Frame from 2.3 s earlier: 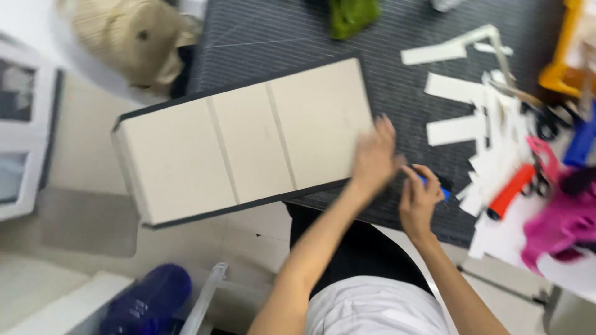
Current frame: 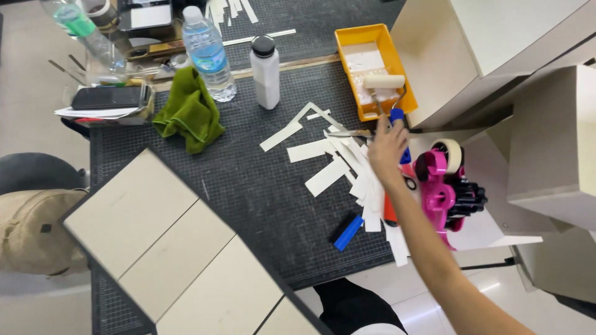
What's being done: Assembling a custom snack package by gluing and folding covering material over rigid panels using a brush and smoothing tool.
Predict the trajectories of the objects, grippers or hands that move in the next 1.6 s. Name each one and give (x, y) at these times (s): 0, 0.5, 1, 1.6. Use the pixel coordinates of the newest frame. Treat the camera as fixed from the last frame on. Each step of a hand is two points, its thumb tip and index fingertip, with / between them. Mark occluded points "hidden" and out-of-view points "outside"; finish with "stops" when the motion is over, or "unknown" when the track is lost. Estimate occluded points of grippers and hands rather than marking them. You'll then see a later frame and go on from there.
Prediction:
small wooden glue brush: (376, 102) (377, 95) (378, 91) hidden
right hand: (374, 144)/(383, 117) (375, 104)/(374, 100) (375, 92)/(375, 91) (376, 101)/(373, 94)

